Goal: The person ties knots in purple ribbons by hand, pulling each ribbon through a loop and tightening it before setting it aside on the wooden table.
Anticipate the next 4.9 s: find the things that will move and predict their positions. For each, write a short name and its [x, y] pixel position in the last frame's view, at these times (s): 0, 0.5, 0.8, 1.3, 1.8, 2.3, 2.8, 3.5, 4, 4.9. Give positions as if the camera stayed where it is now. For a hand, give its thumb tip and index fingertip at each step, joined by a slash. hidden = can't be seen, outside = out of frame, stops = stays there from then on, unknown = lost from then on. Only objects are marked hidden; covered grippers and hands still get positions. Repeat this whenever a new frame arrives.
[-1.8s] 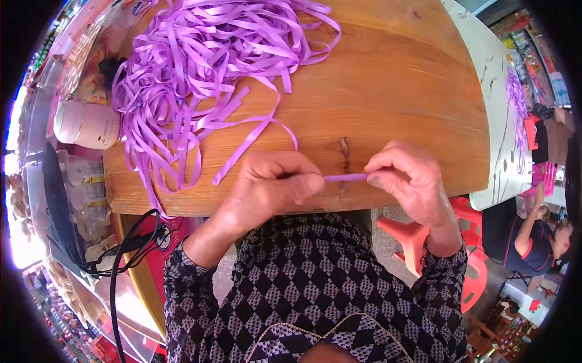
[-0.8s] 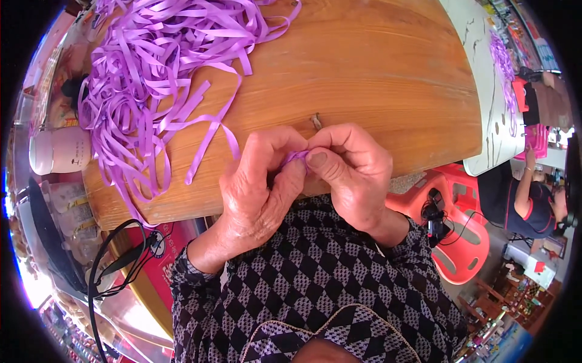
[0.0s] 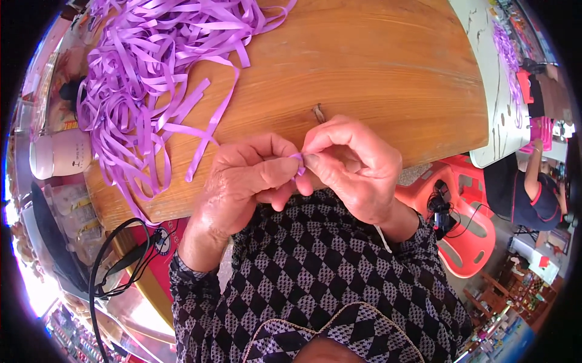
purple ribbon: [299, 162] [301, 147] [311, 148] [311, 162] [304, 161] [326, 161] [322, 147] [326, 161] [328, 171] [315, 180]
left hand: [294, 162]/[299, 166] [294, 146]/[297, 149] [300, 155]/[306, 147] [275, 162]/[265, 105] [260, 158]/[272, 114] [312, 164]/[313, 148] [306, 152]/[308, 150] [304, 153]/[304, 154] [312, 165]/[310, 164] [298, 182]/[294, 177]
right hand: [311, 160]/[312, 145] [313, 157]/[321, 151] [323, 156]/[326, 152] [344, 168]/[350, 166] [352, 170]/[356, 173] [346, 157]/[348, 152] [325, 155]/[333, 148] [329, 176]/[335, 130] [321, 183]/[328, 163] [332, 185]/[342, 174]

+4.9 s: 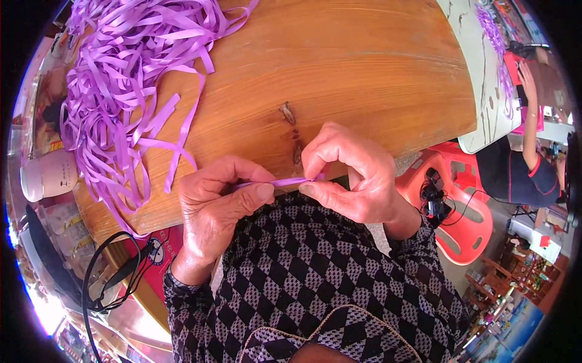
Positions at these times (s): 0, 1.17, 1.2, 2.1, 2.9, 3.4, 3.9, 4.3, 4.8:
purple ribbon: [287, 181] [297, 184] [296, 184] [183, 201] [182, 199] [183, 199] [181, 199] [180, 202] [277, 188]
left hand: [269, 186]/[266, 181] [284, 180]/[286, 180] [284, 183]/[285, 181] [294, 185]/[293, 180] [294, 180]/[286, 176] [292, 182]/[292, 179] [293, 194]/[288, 195] [294, 193]/[289, 195] [272, 184]/[264, 188]
right hand: [306, 186]/[314, 174] [298, 191]/[297, 175] [299, 189]/[297, 176] [302, 189]/[306, 176] [312, 177]/[309, 172] [310, 186]/[309, 174] [301, 205]/[310, 194] [299, 208]/[308, 198] [316, 210]/[318, 175]

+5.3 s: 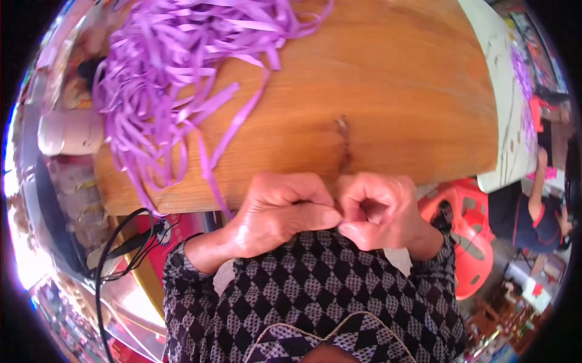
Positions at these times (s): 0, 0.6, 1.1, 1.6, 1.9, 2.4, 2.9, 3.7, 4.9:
purple ribbon: [216, 191] [358, 131] [346, 94] [375, 187] [359, 194] [334, 160] [314, 125] [296, 122] [318, 160]
left hand: [334, 217]/[328, 218] [260, 150]/[260, 137] [226, 112]/[226, 100] [279, 122]/[309, 123] [284, 131]/[317, 73] [279, 106]/[288, 52] [292, 117]/[284, 88] [277, 118]/[273, 120] [322, 174]/[326, 158]
right hand: [342, 226]/[355, 219] [492, 130]/[493, 132] [507, 120]/[510, 116] [348, 124]/[339, 113] [336, 119]/[317, 110] [315, 125]/[319, 114] [312, 160]/[302, 143] [305, 143]/[296, 124] [338, 145]/[338, 136]

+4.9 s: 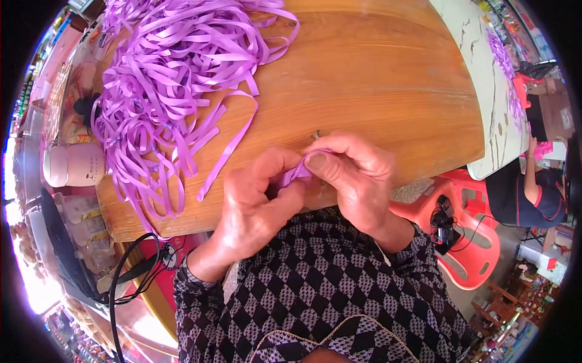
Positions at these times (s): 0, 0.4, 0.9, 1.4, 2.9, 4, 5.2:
purple ribbon: [295, 174] [294, 179] [294, 175] [293, 166] [316, 173] [331, 184] [314, 183]
left hand: [301, 187]/[302, 171] [287, 177]/[282, 165] [291, 170]/[287, 174] [286, 156]/[295, 163] [310, 176]/[308, 169] [307, 182]/[309, 184] [314, 191]/[310, 179]
right hand: [310, 159]/[309, 150] [305, 159]/[298, 152] [309, 174]/[308, 146] [312, 181]/[309, 170] [338, 165]/[336, 166] [326, 190]/[333, 173] [331, 182]/[327, 188]

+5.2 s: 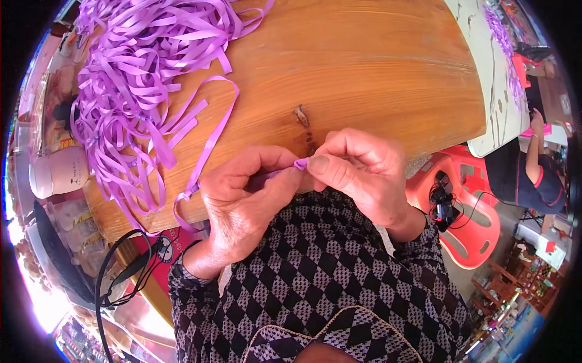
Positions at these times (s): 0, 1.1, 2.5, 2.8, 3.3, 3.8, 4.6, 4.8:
purple ribbon: [298, 165] [290, 170] [316, 188] [319, 187] [320, 186] [311, 192] [318, 186] [315, 185]
left hand: [298, 173]/[294, 160] [273, 163]/[280, 163] [297, 186]/[297, 183] [298, 184]/[300, 181] [305, 190]/[304, 182] [305, 190]/[301, 191] [307, 191]/[307, 188] [305, 187]/[307, 184]
right hand: [317, 163]/[313, 170] [313, 169]/[315, 160] [309, 201]/[311, 181] [301, 201]/[307, 177] [315, 189]/[319, 179] [313, 200]/[320, 184] [317, 186]/[320, 170] [325, 186]/[326, 169]

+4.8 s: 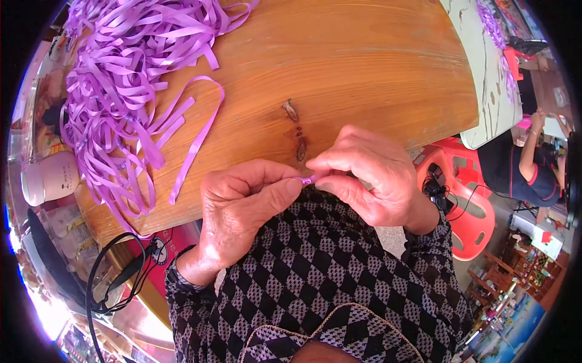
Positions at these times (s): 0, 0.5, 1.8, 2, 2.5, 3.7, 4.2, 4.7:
purple ribbon: [306, 181] [307, 180] [327, 159] [322, 158] [315, 175] [284, 64] [305, 61] [345, 60]
left hand: [297, 183]/[299, 179] [295, 181]/[299, 179] [288, 201]/[287, 193] [279, 199]/[278, 183] [304, 177]/[307, 181] [69, 139]/[75, 149] [254, 140]/[255, 104] [283, 152]/[288, 142]
right hand: [317, 181]/[318, 163] [329, 177]/[318, 173] [429, 98]/[425, 90] [446, 85]/[444, 73] [317, 191]/[313, 157] [488, 90]/[482, 83] [363, 102]/[359, 81] [304, 147]/[307, 133]

